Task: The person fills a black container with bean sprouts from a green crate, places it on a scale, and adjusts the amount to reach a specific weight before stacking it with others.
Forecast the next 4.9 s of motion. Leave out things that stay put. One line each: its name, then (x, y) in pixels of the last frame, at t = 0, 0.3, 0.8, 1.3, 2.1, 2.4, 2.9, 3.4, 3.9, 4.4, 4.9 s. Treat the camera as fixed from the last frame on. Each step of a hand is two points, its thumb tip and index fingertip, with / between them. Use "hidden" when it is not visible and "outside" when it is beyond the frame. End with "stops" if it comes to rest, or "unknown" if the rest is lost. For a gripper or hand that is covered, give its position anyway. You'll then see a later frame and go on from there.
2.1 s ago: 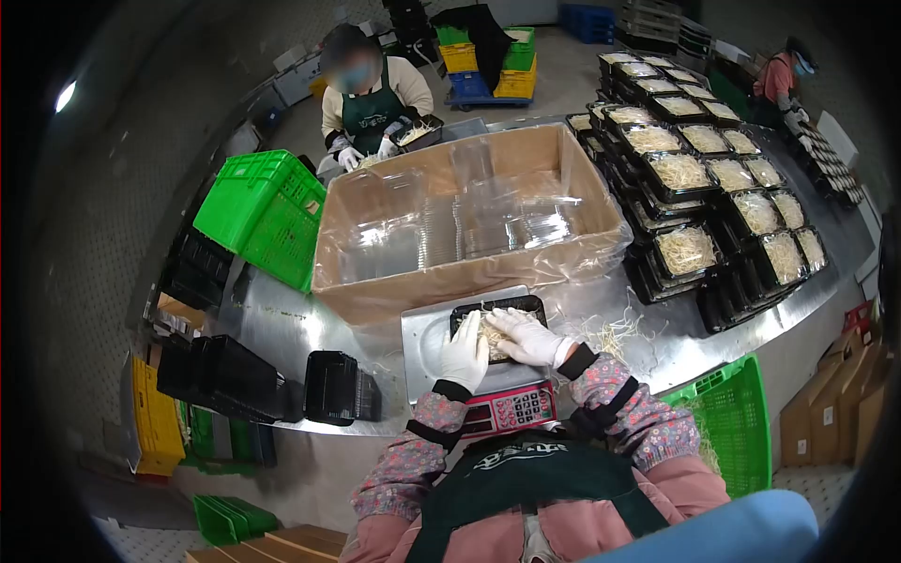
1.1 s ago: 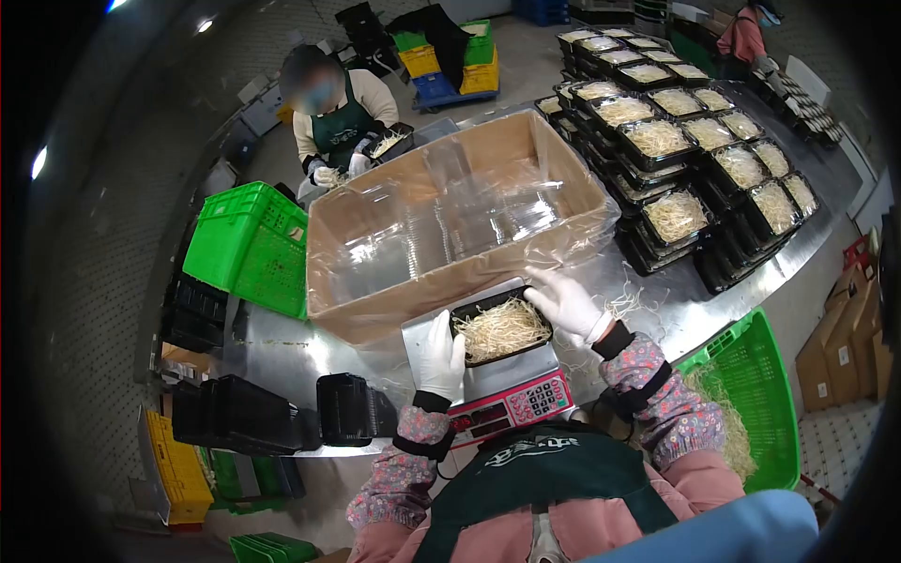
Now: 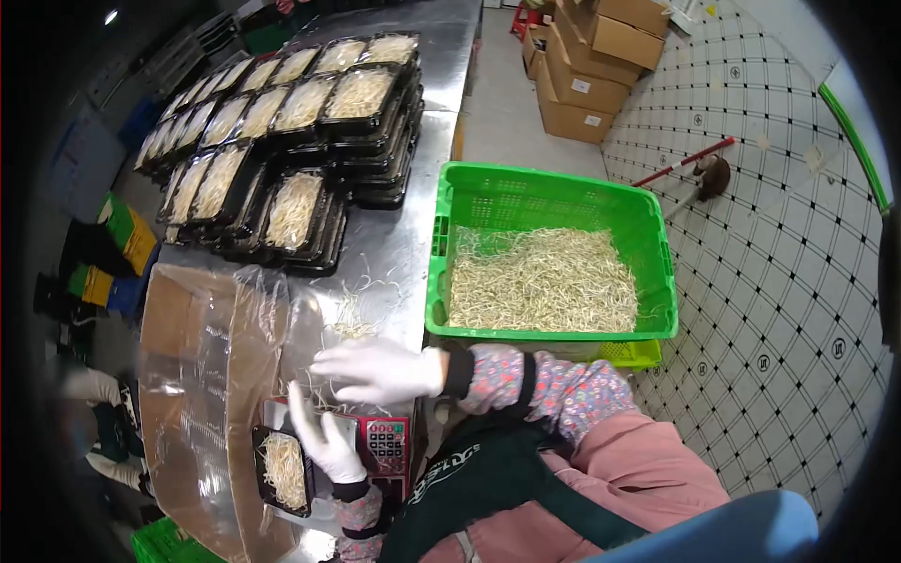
handful of bean sprouts: hidden hidden hidden hidden hidden hidden hidden hidden hidden (585, 284) (572, 267)
left hand: (327, 418)/(294, 387) (449, 331)/(441, 304) (468, 294)/(459, 277) (473, 291)/(464, 282) (489, 317)/(480, 303) (494, 305)/(481, 297) (534, 225)/(533, 211) (563, 330)/(575, 316) (567, 272)/(545, 255) (568, 307)/(559, 280) (577, 308)/(585, 277)
right hand: (344, 396)/(318, 367) (529, 225)/(536, 200) (473, 288)/(482, 262) (485, 292)/(479, 281) (519, 309)/(487, 282) (512, 300)/(507, 292) (561, 229)/(557, 217) (616, 328)/(597, 309) (556, 254)/(554, 252) (607, 293)/(590, 266) (585, 286)/(572, 252)

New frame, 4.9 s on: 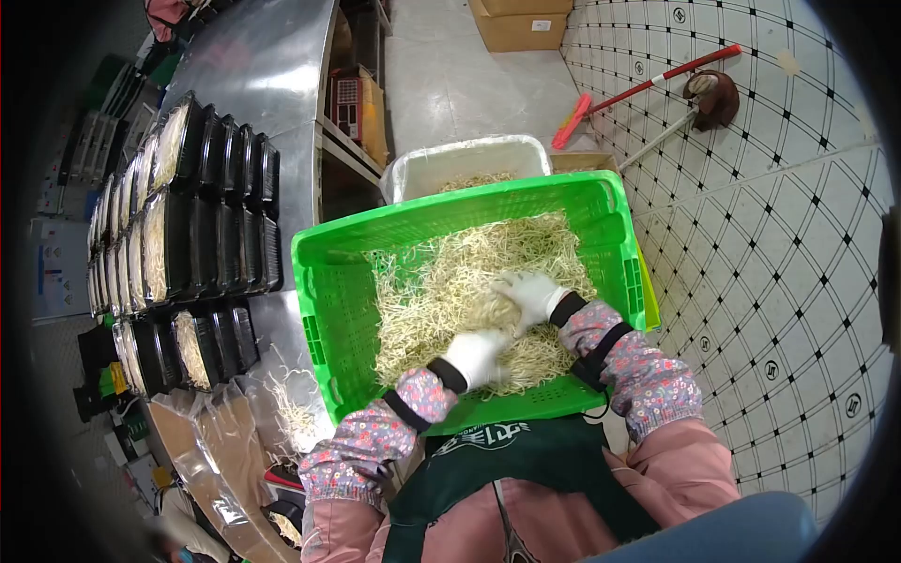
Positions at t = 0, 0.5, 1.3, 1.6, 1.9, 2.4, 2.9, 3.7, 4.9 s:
black plastic tray: (284, 526) (284, 526) (284, 526) (284, 526) (284, 526) (284, 526) (295, 534) (293, 519) (297, 508)
handful of bean sprouts: (493, 310) (515, 289) (487, 319) (486, 332) (507, 308) (351, 367) (287, 531) (289, 512) (296, 508)
left hand: (498, 375)/(508, 327) (491, 312)/(491, 300) (425, 379)/(415, 361) (424, 408)/(415, 393) (426, 410)/(422, 399) (339, 532)/(322, 524) (297, 555)/(286, 554) (293, 537)/(282, 533) outside
right hand: (515, 328)/(496, 280) (540, 283)/(538, 279) (499, 350)/(489, 291) (501, 347)/(488, 318) (505, 329)/(502, 297) (374, 396)/(350, 375) (294, 544)/(275, 546) (273, 519)/(272, 518) (258, 447)/(252, 445)

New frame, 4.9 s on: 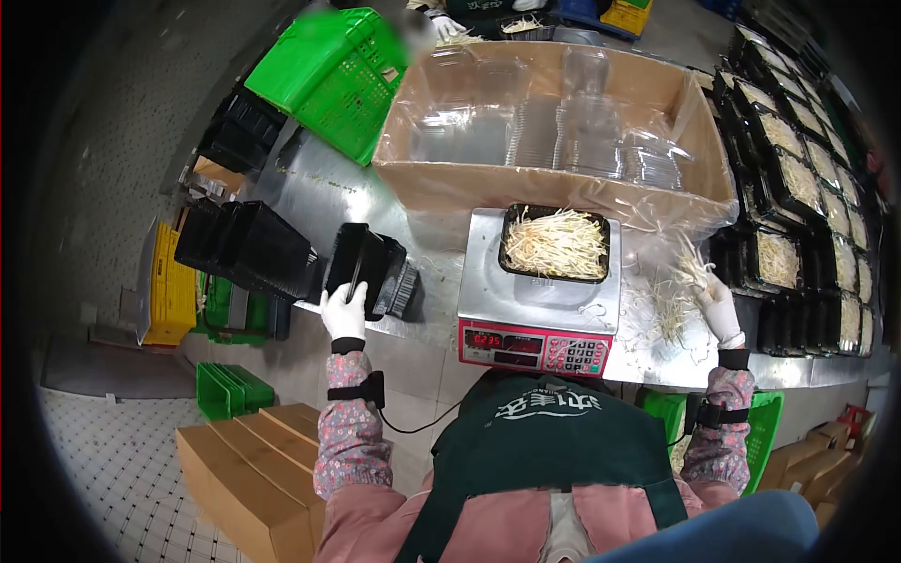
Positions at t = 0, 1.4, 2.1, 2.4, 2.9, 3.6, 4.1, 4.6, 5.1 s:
black plastic tray: (358, 267) (669, 286) stops
left hand: (363, 285)/(354, 287) (538, 224)/(519, 188) (533, 249)/(521, 209) (572, 272)/(573, 220) (572, 263)/(573, 232) (545, 231)/(535, 194) (523, 248)/(527, 221) (549, 255)/(552, 227) (525, 251)/(535, 227)
right hand: (693, 289)/(690, 274) (645, 250)/(655, 214) (613, 256)/(613, 232) (601, 330)/(598, 301) (571, 265)/(585, 233) (652, 280)/(656, 280) (671, 270)/(674, 261) (572, 248)/(573, 234) (674, 296)/(679, 283)

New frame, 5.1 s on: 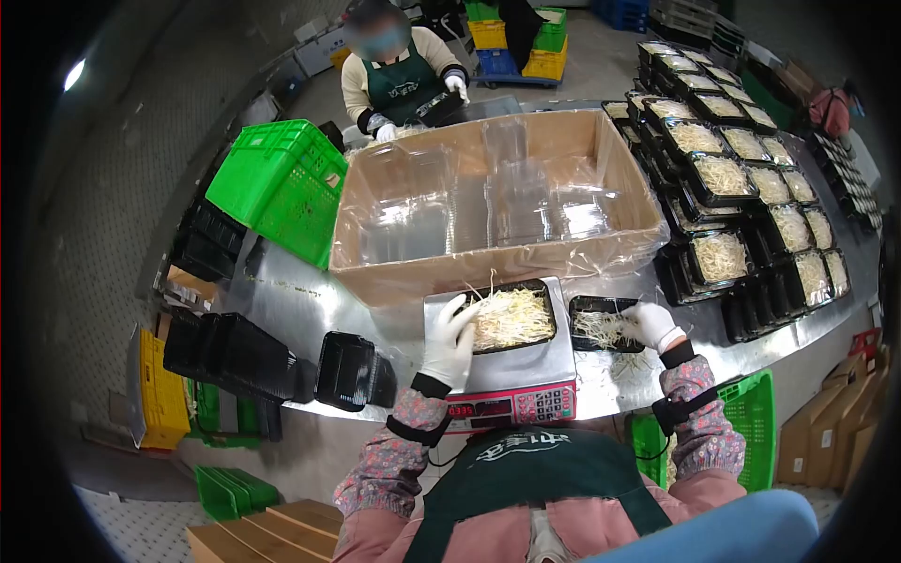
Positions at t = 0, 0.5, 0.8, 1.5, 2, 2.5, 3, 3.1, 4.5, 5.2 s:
black plastic tray: (510, 317) (512, 318) (503, 310) (486, 337) (503, 314) (510, 319) (511, 318) (512, 318) (504, 323) (498, 322)
clear plastic lid: hidden hidden hidden hidden hidden hidden hidden hidden (501, 312) (446, 323)
left hand: (470, 328)/(474, 305) (506, 326)/(511, 301) (506, 324)/(502, 295) (481, 341)/(470, 305) (520, 329)/(512, 297) (523, 328)/(514, 297) (523, 331)/(516, 300) (524, 329)/(516, 298) (447, 312)/(436, 286) (393, 325)/(402, 311)
right hand: (623, 327)/(625, 314) (519, 288)/(515, 260) (501, 312)/(513, 281) (526, 330)/(524, 298) (511, 313)/(514, 289) (528, 300)/(518, 286) (592, 282)/(590, 272) (579, 287)/(577, 274) (547, 278)/(537, 268) (479, 331)/(478, 296)

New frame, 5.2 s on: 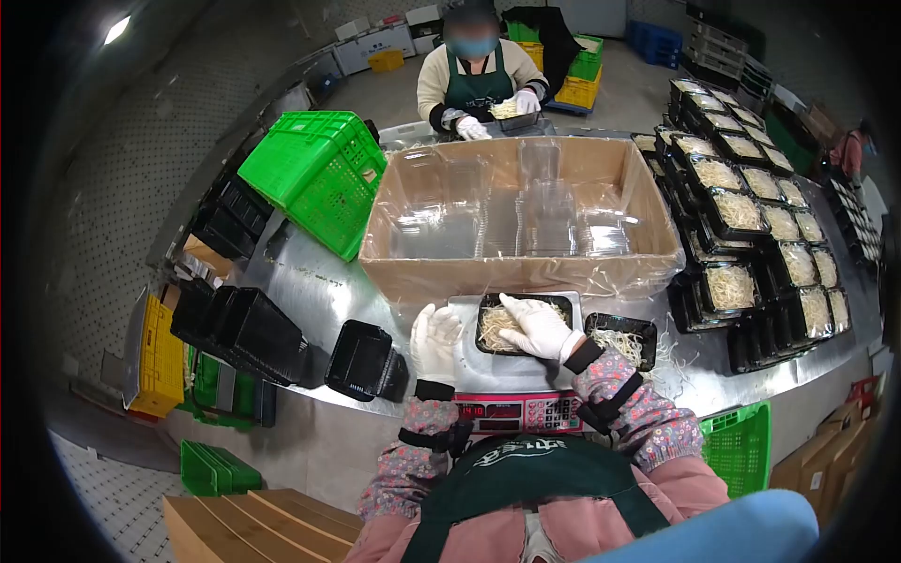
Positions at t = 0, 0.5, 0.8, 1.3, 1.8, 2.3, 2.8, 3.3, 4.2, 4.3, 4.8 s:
black plastic tray: (524, 324) (527, 328) (526, 327) (524, 329) (543, 325) (711, 308) (742, 276) stops
clear plastic lid: (472, 321) (525, 316) (526, 324) (525, 326) (544, 322) (710, 305) (743, 274) stops
left hand: (421, 316)/(431, 305) (481, 341)/(467, 304) (491, 298)/(483, 285) (488, 306)/(486, 301) (497, 344)/(490, 342) (593, 340)/(594, 317) (539, 325)/(544, 315) (545, 326)/(549, 317) (382, 364)/(374, 351) (407, 351)/(396, 333) (501, 325)/(502, 292)
right hand: (503, 332)/(505, 299) (566, 319)/(572, 274) (562, 303)/(569, 298) (559, 300)/(559, 301) (579, 354)/(591, 353) (740, 303)/(743, 304) (771, 296)/(771, 301) (727, 272)/(741, 258) (638, 342)/(640, 338) (643, 351)/(645, 346) (651, 449)/(655, 441)

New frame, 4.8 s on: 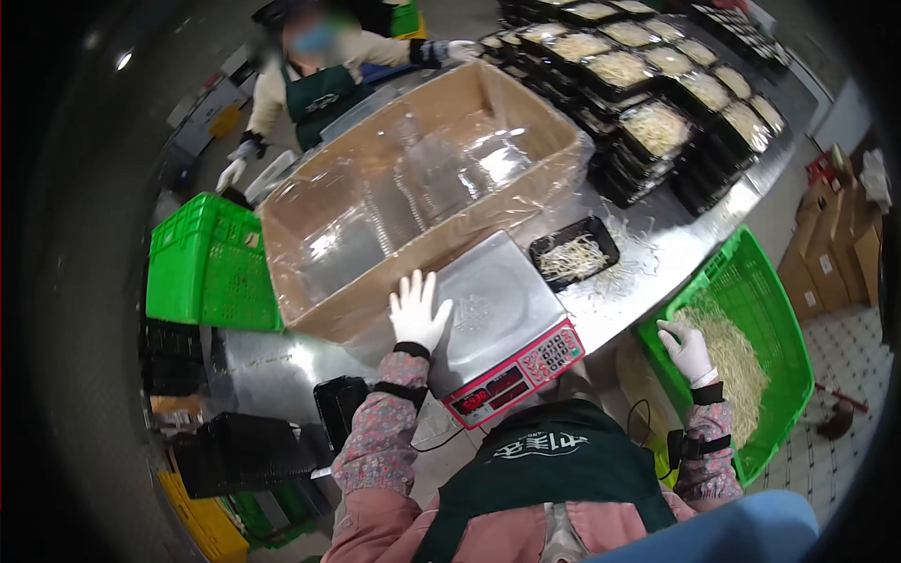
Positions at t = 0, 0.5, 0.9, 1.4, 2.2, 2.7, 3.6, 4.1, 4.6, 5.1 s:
handful of bean sprouts: hidden hidden hidden hidden (734, 389) (724, 399) (736, 379) (727, 373) (772, 356) (760, 356)
left hand: (449, 305)/(430, 274) (561, 417)/(569, 375) (698, 358)/(706, 326) (749, 346)/(756, 324) (726, 402)/(734, 381) (708, 384)/(715, 380) (738, 375)/(747, 359) (670, 261)/(659, 240) (561, 272)/(528, 263) (564, 259)/(529, 251)
right hand: (664, 334)/(663, 324) (751, 375)/(752, 368) (747, 383)/(761, 367) (733, 394)/(737, 367) (739, 398)/(740, 389) (735, 418)/(738, 399) (740, 388)/(747, 372) (717, 397)/(735, 364) (773, 364)/(769, 352) (759, 371)/(758, 357)

